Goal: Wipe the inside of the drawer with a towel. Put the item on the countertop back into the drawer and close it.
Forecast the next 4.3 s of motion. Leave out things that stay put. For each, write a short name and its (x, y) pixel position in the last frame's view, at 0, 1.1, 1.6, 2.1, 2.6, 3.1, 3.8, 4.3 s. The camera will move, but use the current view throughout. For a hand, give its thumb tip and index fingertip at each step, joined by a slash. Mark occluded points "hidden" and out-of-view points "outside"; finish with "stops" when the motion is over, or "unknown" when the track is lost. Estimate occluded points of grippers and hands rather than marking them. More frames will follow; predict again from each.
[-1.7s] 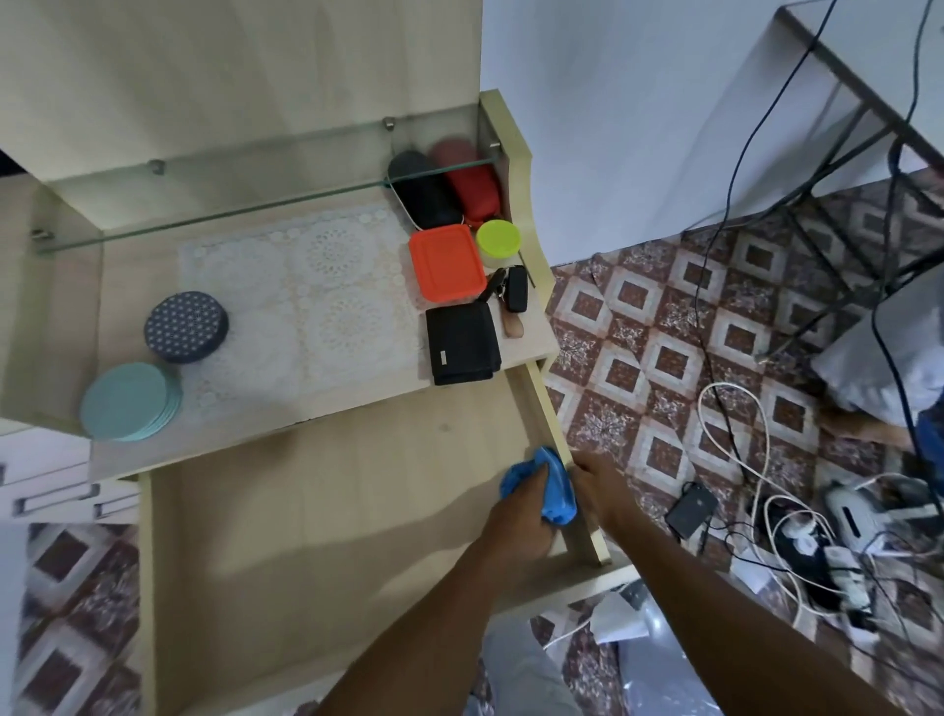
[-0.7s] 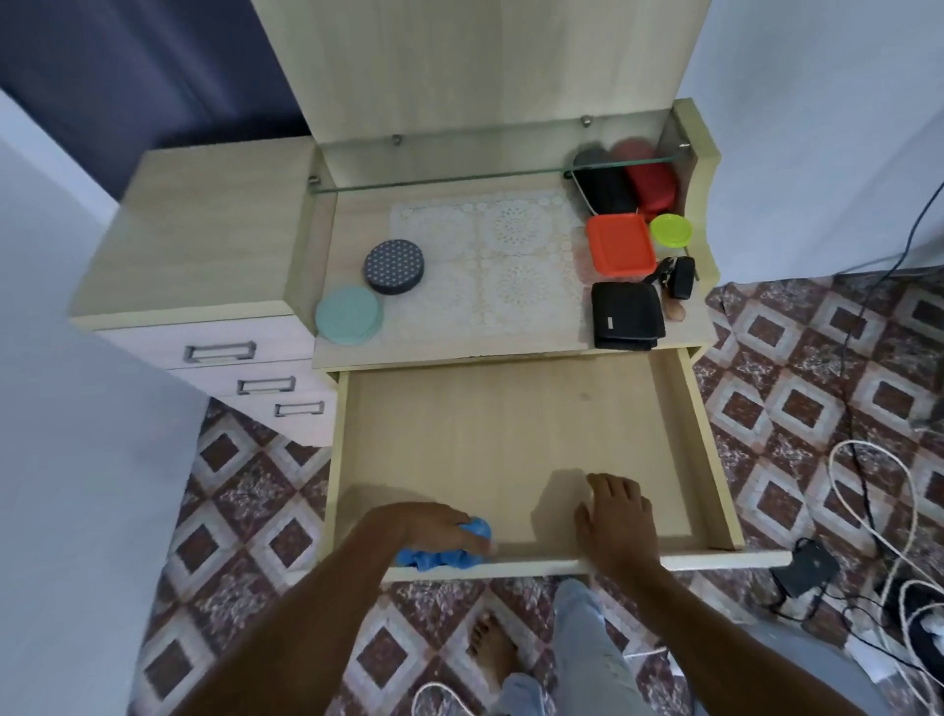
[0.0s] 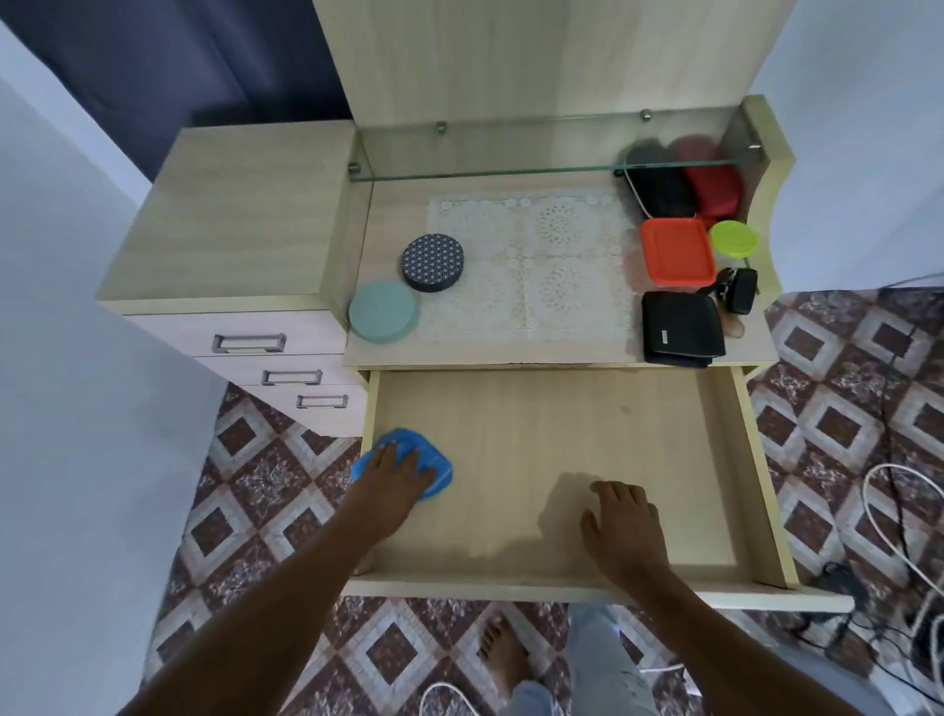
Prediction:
blue striped towel: (407, 461) (551, 507) (573, 412) (658, 450) (512, 434) (563, 452) (540, 289) (555, 286)
left hand: (366, 529)/(401, 496) (550, 546)/(575, 534) (592, 446)/(605, 421) (672, 480)/(680, 472) (542, 469)/(526, 412) (574, 458)/(572, 415) (561, 351)/(553, 280) (587, 289)/(551, 266)
right hand: (588, 508)/(594, 480) (635, 467)/(645, 453) (713, 443)/(744, 416) (726, 439)/(739, 416) (698, 459)/(714, 434) (590, 416)/(568, 440) (563, 268)/(554, 273) (585, 276)/(586, 261)

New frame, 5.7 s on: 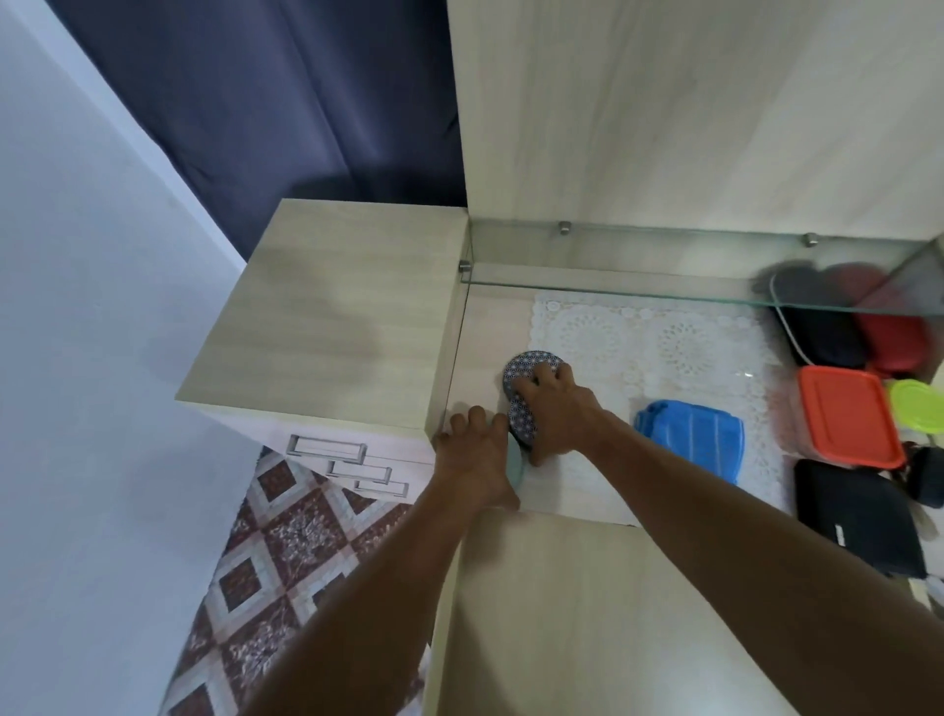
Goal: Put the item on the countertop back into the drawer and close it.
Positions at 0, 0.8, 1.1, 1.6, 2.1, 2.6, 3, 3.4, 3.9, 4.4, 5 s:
teal round coaster stack: (510, 461) (510, 491) (512, 490) (515, 482) (511, 516) (526, 622) (529, 659) (514, 695) outside outside outside
dark patterned round coaster stack: (528, 387) (534, 387) (522, 381) (517, 396) (540, 489) (573, 618) (580, 661) (585, 706) outside outside outside
left hand: (514, 506)/(499, 425) (517, 540)/(495, 456) (517, 533)/(495, 454) (518, 522)/(500, 444) (519, 557)/(499, 470) (524, 663)/(522, 561) (530, 699)/(528, 595) (536, 658)/(526, 637) (503, 671)/(505, 659) (485, 665)/(491, 655) (497, 670)/(499, 663)
right hand: (532, 464)/(516, 380) (536, 441)/(545, 361) (522, 421)/(520, 350) (511, 435)/(515, 365) (536, 533)/(538, 454) (569, 669)/(564, 568) (564, 702)/(575, 604) (590, 650)/(578, 622) (601, 690)/(597, 672) (588, 709)/(594, 687) (579, 704)/(583, 669)

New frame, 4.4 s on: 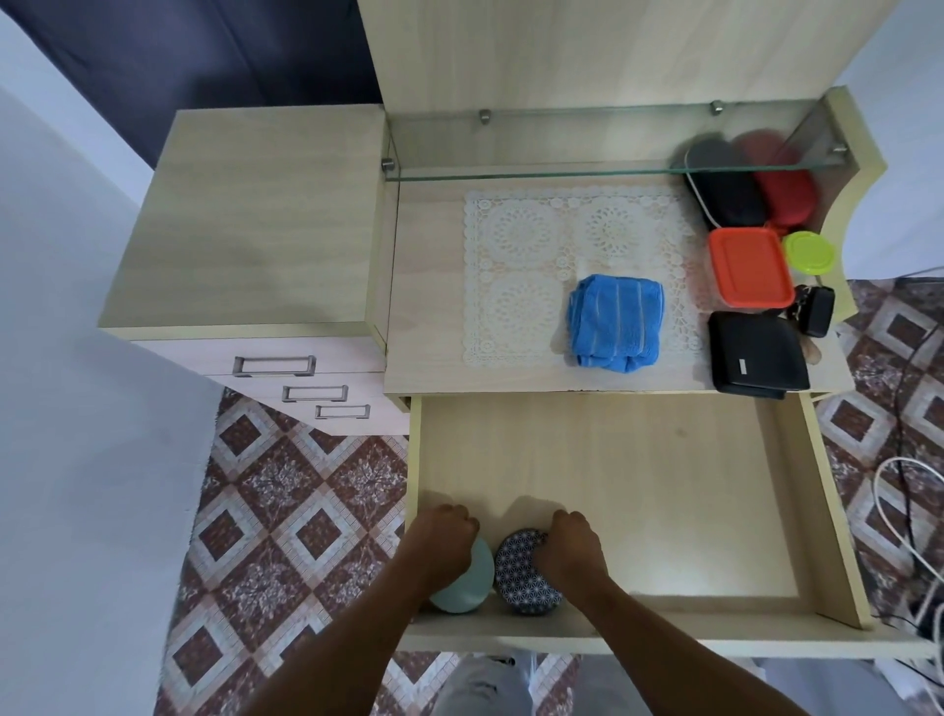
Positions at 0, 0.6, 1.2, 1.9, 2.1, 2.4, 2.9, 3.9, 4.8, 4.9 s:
teal round coaster stack: (463, 582) (467, 587) (467, 576) (467, 563) stops
dark patterned round coaster stack: (528, 573) (525, 573) (547, 568) stops
black wallet: (757, 353) (757, 353) (757, 353) (749, 357) (747, 362) (750, 387) (705, 456) (693, 493) (697, 496) (709, 510)
keys with black fob and tan tag: (811, 313) (811, 313) (811, 313) (814, 302) (805, 308) (829, 337) (928, 356) (780, 449) (768, 479) (777, 495)
left hand: (454, 531)/(460, 525) (465, 533)/(467, 529) (611, 448)/(603, 456) (767, 350)/(704, 340) (765, 358)/(698, 345) (770, 394)/(720, 369) (717, 467)/(689, 426) (708, 496)/(671, 474) (707, 496)/(681, 457) (712, 502)/(686, 467)
right hand: (547, 548)/(551, 533) (538, 545)/(540, 520) (680, 422)/(678, 444) (793, 315)/(815, 320) (793, 330)/(813, 329) (820, 354)/(817, 357) (888, 331)/(840, 347) (798, 450)/(788, 464) (767, 484)/(739, 442) (771, 488)/(747, 457)

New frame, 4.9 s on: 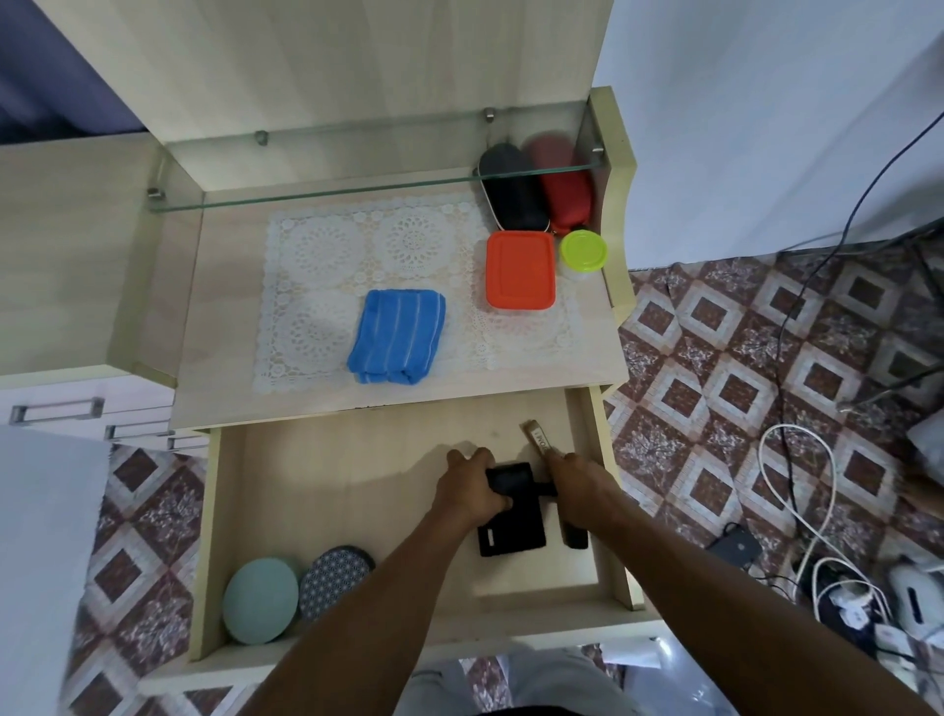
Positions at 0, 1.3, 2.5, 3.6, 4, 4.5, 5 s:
black wallet: (510, 509) (542, 564) stops
keys with black fob and tan tag: (559, 490) (578, 525) stops
square container with orange lid: (521, 270) (521, 270) (506, 345) (415, 542) (423, 572) (427, 587) (423, 581)
small round container with lime lid: (583, 251) (583, 251) (569, 333) (484, 526) (490, 557) (494, 588) (490, 585)
left hand: (509, 501)/(493, 469) (536, 377)/(526, 383) (483, 367)/(481, 334) (383, 513)/(413, 504) (384, 543)/(416, 534) (386, 557)/(416, 547) (431, 506)/(441, 483)
right hand: (564, 482)/(549, 453) (551, 381)/(547, 391) (558, 327)/(571, 307) (475, 528)/(487, 498) (476, 549)/(476, 521) (479, 580)/(477, 549) (481, 517)/(476, 493)

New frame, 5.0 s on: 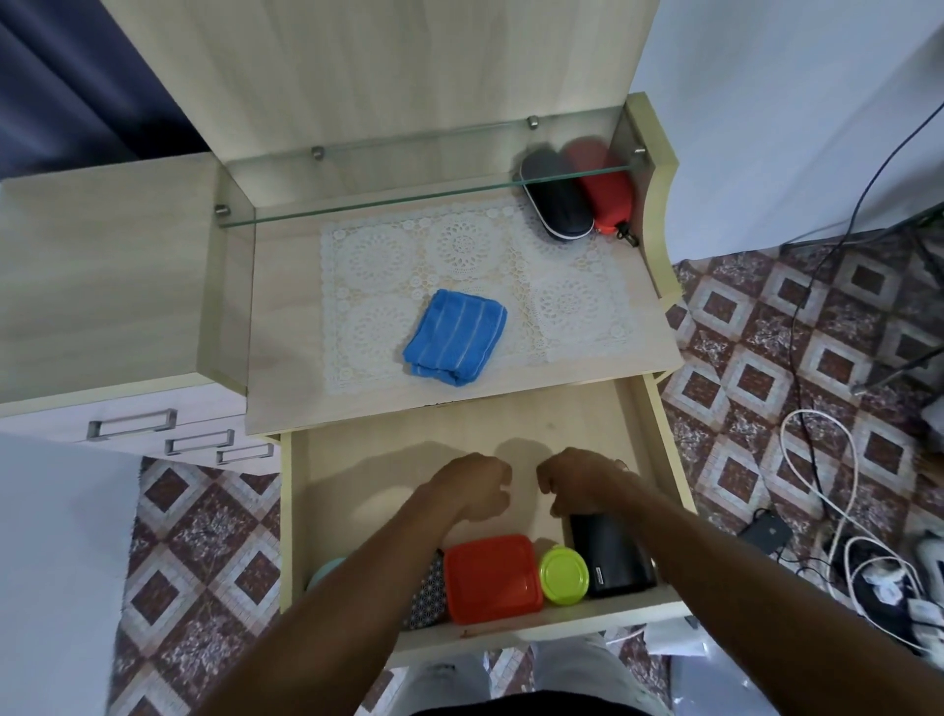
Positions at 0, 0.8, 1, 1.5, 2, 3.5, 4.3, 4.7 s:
black glasses case: (556, 193) (557, 190) (554, 195) (559, 236) (564, 339) (335, 488) (324, 488) (324, 488)
red glasses case: (603, 185) (608, 178) (594, 180) (609, 215) (615, 335) (380, 483) (369, 485) (369, 485)
left hand: (506, 495)/(509, 475) (569, 198)/(536, 209) (572, 190)/(531, 201) (581, 238)/(545, 245) (593, 352)/(559, 349) (344, 501)/(301, 452) (382, 531)/(381, 520) (449, 631)/(439, 619)
right hand: (553, 504)/(544, 482) (605, 236)/(616, 208) (596, 227)/(600, 171) (597, 226)/(624, 217) (591, 325)/(647, 306) (379, 477)/(410, 460) (410, 527)/(430, 529) (453, 627)/(448, 615)

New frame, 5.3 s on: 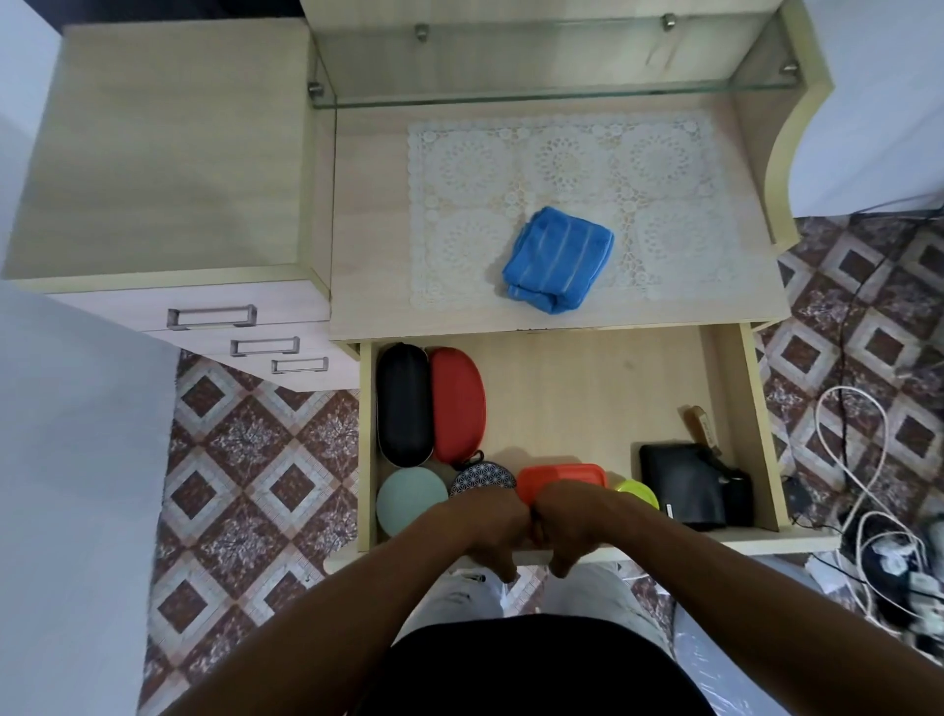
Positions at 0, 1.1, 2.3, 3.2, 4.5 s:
blue striped towel: (558, 260) (558, 260) (559, 256) (483, 229) (236, 19)
wide light wooden drawer: (563, 435) (561, 363) hidden hidden hidden
left hand: (516, 570)/(520, 541) (507, 392)/(484, 298) (510, 261)/(509, 274) (465, 240)/(446, 240) (206, 120)/(172, 77)
right hand: (553, 565)/(541, 536) (549, 390)/(578, 314) (604, 248)/(596, 289) (509, 231)/(509, 225) (253, 45)/outside

